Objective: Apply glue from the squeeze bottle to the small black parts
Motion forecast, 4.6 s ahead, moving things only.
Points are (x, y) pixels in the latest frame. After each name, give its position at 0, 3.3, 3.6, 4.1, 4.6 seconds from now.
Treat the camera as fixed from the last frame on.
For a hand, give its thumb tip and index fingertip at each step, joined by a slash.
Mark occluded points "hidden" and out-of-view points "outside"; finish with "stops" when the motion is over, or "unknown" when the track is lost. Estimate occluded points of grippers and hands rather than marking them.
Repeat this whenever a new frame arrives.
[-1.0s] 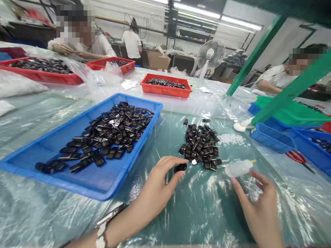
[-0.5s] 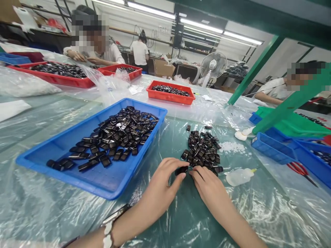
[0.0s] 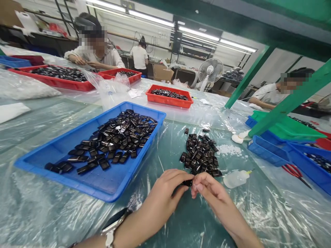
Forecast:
translucent glue squeeze bottle with yellow tip: (236, 179) (239, 223) (242, 223) (243, 225) (245, 227)
small black plastic part: (188, 183) (201, 201) (202, 203) (202, 206) (202, 206)
left hand: (184, 186)/(196, 180) (203, 207)/(212, 195) (206, 213)/(213, 195) (209, 219)/(212, 204) (210, 217)/(213, 204)
right hand: (198, 180)/(196, 187) (242, 215)/(234, 212) (243, 219)/(237, 209) unknown

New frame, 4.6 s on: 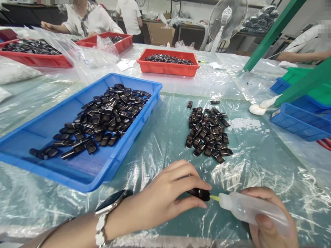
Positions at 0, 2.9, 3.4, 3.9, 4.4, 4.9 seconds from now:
translucent glue squeeze bottle with yellow tip: (252, 211) (251, 209) (252, 209) (251, 208) (288, 205) (257, 161)
small black plastic part: (200, 194) (200, 185) (200, 185) (199, 184) (182, 155) (185, 164)
left hand: (209, 207)/(213, 192) (201, 189)/(212, 182) (200, 192)/(212, 183) (200, 190)/(212, 183) (180, 158)/(193, 153) (186, 166)/(195, 161)
right hand: (259, 209)/(246, 197) (250, 203)/(246, 198) (251, 202)/(248, 198) (250, 206)/(251, 197) (311, 212)/(294, 197) (250, 176)/(274, 166)

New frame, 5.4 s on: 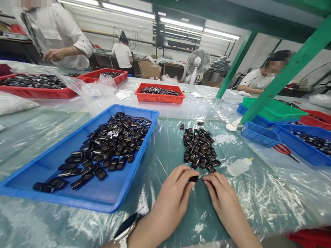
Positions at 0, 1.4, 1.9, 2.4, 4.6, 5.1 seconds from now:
translucent glue squeeze bottle with yellow tip: (239, 167) (239, 167) (238, 172) (239, 175) (241, 203) (242, 202)
small black plastic part: (201, 123) (201, 123) hidden hidden (206, 193) (208, 195)
left hand: (191, 181)/(201, 176) (133, 157)/(130, 138) (204, 127)/(205, 121) (209, 127)/(206, 123) (210, 200)/(210, 192) (214, 203)/(211, 196)
right hand: (206, 182)/(201, 185) (245, 170)/(253, 153) (233, 175)/(226, 165) (236, 175)/(226, 165) (246, 203)/(234, 198) unknown

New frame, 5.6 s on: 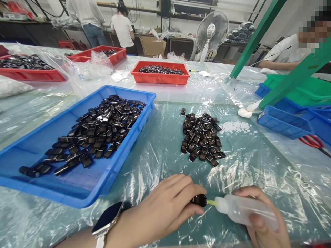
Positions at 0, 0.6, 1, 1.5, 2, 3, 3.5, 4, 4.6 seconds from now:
translucent glue squeeze bottle with yellow tip: (247, 211) (245, 210) (245, 210) (245, 207) (247, 208) (246, 208) (246, 207) (252, 187) (257, 169)
small black plastic part: (199, 200) (199, 199) (198, 197) (196, 187) (197, 190) (197, 191) (197, 191) (197, 191) (173, 157)
left hand: (206, 211)/(206, 197) (205, 209)/(205, 195) (203, 206)/(206, 195) (196, 193)/(206, 182) (197, 195)/(207, 188) (197, 195)/(207, 189) (196, 195)/(207, 188) (196, 195)/(206, 189) (175, 159)/(180, 154)
right hand: (255, 213)/(236, 200) (253, 213)/(237, 198) (249, 210)/(238, 198) (245, 205)/(240, 196) stops

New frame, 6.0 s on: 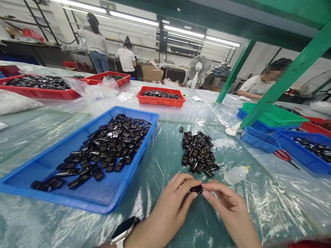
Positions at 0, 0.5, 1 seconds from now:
left hand: (194, 192)/(205, 185) (196, 197)/(206, 186) (194, 199)/(206, 185)
right hand: (204, 190)/(202, 189) (206, 196)/(204, 193) (207, 216)/(208, 191)

